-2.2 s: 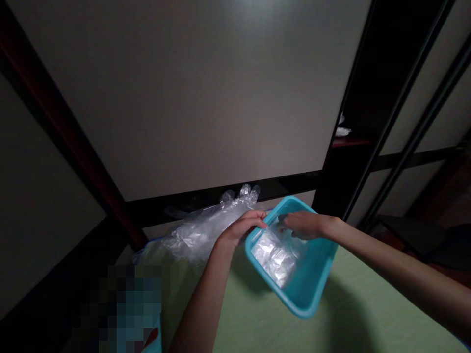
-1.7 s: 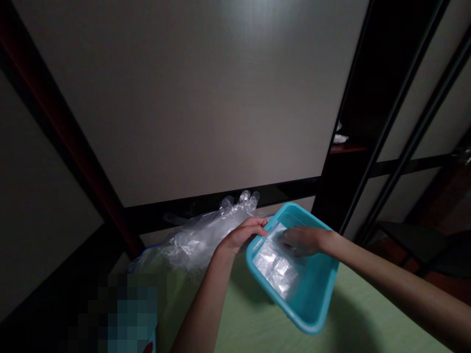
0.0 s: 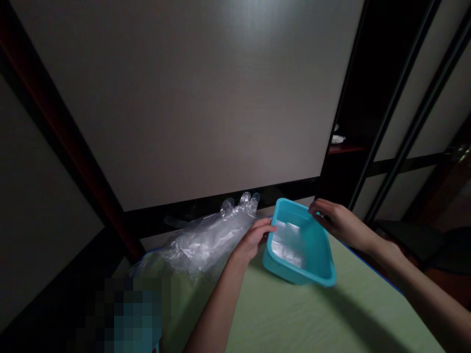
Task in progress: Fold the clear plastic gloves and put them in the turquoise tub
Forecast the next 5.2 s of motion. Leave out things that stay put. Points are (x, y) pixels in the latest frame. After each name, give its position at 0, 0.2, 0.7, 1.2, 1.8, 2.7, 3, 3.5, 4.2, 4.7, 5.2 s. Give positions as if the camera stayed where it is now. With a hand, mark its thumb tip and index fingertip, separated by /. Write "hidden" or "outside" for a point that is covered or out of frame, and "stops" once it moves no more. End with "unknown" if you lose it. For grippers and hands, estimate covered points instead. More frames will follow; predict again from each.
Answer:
turquoise plastic tub: (299, 244) (303, 237) (300, 236) (306, 232) stops
folded clear plastic gloves: (288, 245) (293, 238) (295, 235) (302, 232) stops
clear plastic glove: hidden hidden hidden hidden (215, 241) (222, 264) (232, 267) (256, 279) (268, 307) (262, 306) (262, 306)
left hand: (278, 230)/(275, 229) (283, 230)/(278, 231) (287, 231)/(280, 236) (292, 237)/(288, 240) unknown
right hand: (312, 216)/(308, 217) (329, 216)/(325, 211) (327, 225)/(325, 224) (331, 230)/(329, 228) (233, 247)/(221, 233) (274, 291)/(257, 290) (274, 290)/(268, 281) (274, 288)/(274, 264) (286, 288)/(284, 243) (280, 284)/(285, 244) (283, 280)/(289, 243)

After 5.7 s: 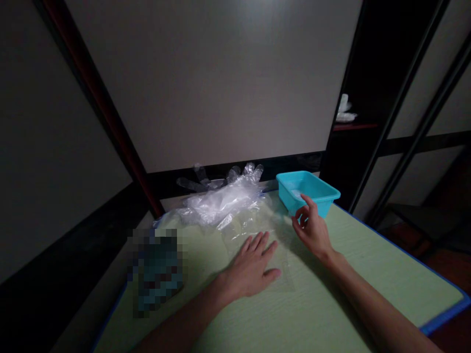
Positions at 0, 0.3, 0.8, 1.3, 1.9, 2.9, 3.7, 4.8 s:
clear plastic glove: (259, 250) (260, 252) (254, 263) (250, 263) (250, 263) (253, 269) (258, 270) (278, 280)
left hand: (280, 273)/(280, 244) (282, 292)/(283, 252) (286, 274)/(280, 250) (297, 287)/(286, 249) (293, 290)/(286, 253) (287, 311)/(286, 266) (290, 325)/(294, 275) (288, 323)/(296, 290)
right hand: (295, 219)/(300, 195) (292, 221)/(289, 208) (292, 224)/(286, 222) (285, 239)/(276, 225) (288, 248)/(280, 229) (304, 234)/(295, 226) (293, 274)/(287, 243) (286, 245)/(273, 229)

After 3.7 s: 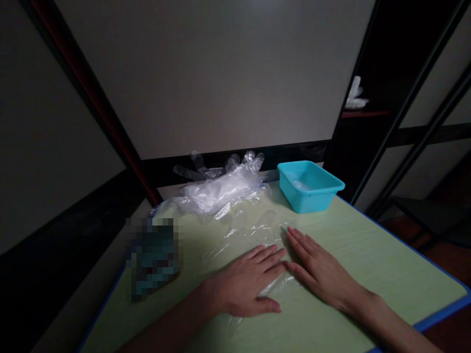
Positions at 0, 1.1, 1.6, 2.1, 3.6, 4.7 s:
clear plastic glove: (254, 261) (274, 271) (277, 270) (276, 271) (276, 267) (278, 272)
left hand: (284, 315)/(291, 266) (282, 314)/(293, 282) (270, 283)/(267, 244) (266, 282)/(267, 244) (302, 250)/(289, 224) (297, 259)/(286, 229)
right hand: (290, 266)/(285, 234) (284, 237)/(272, 220) (285, 242)/(274, 223) (290, 237)/(280, 218) (293, 234)/(284, 217) (285, 239)/(279, 219)

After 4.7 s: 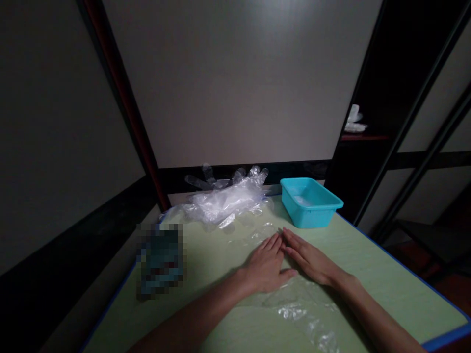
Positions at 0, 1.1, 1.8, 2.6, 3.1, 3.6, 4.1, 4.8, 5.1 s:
clear plastic glove: (278, 285) (274, 284) (275, 284) (272, 282) (270, 283) (270, 283) (270, 281) stops
left hand: (297, 273)/(287, 242) (261, 275)/(261, 245) (250, 280)/(252, 247) (249, 258)/(249, 235) (231, 246)/(236, 237) (231, 239)/(233, 242) (234, 236)/(233, 239) (236, 240)/(234, 234) (235, 235)/(234, 230)
right hand: (286, 252)/(281, 232) (279, 242)/(272, 223) (271, 247)/(266, 228) (273, 244)/(266, 228) (280, 232)/(274, 222) (279, 235)/(275, 229) (279, 237)/(275, 231) (292, 243)/(292, 244) (293, 237)/(291, 240)

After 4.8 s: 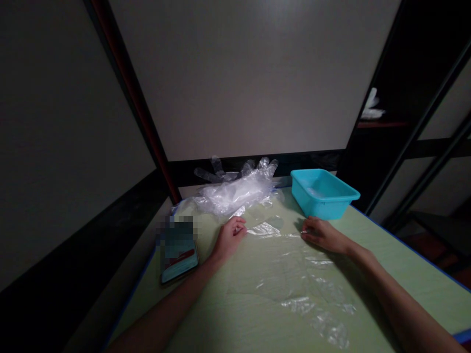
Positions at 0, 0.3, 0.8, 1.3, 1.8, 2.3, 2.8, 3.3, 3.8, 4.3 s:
clear plastic glove: (283, 271) (282, 269) (269, 204) (290, 260) (283, 284) (280, 279) (279, 279) (276, 269) (275, 264) (276, 262)
left hand: (247, 231)/(245, 225) (246, 227)/(245, 222) (238, 192)/(234, 185) (249, 291)/(258, 275) (260, 259)/(270, 249) (262, 259)/(271, 251) (262, 260)/(271, 251) (261, 256)/(268, 241) (267, 258)/(266, 236) unknown
right hand: (303, 235)/(303, 235) (305, 229)/(303, 232) (307, 185)/(304, 188) (337, 283)/(328, 280) (303, 233)/(294, 228) (292, 220)/(283, 220) (280, 238)/(268, 234) (282, 228)/(278, 218) (276, 234)/(269, 222) (287, 238)/(284, 222)

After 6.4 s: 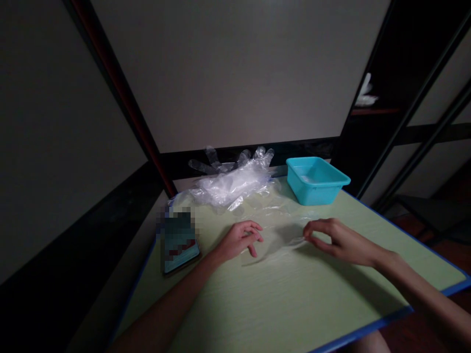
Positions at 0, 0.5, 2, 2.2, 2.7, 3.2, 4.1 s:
clear plastic glove: (278, 237) (277, 230) (276, 232) (275, 233) (276, 236) (278, 237) (273, 246)
left hand: (262, 235)/(262, 233) (265, 246)/(264, 232) (295, 279)/(287, 239) (291, 280)/(285, 242) (263, 279)/(260, 246) (268, 304)/(265, 253) (260, 338)/(261, 276)
right hand: (312, 244)/(304, 249) (301, 219)/(294, 215) (286, 265)/(277, 227) unknown

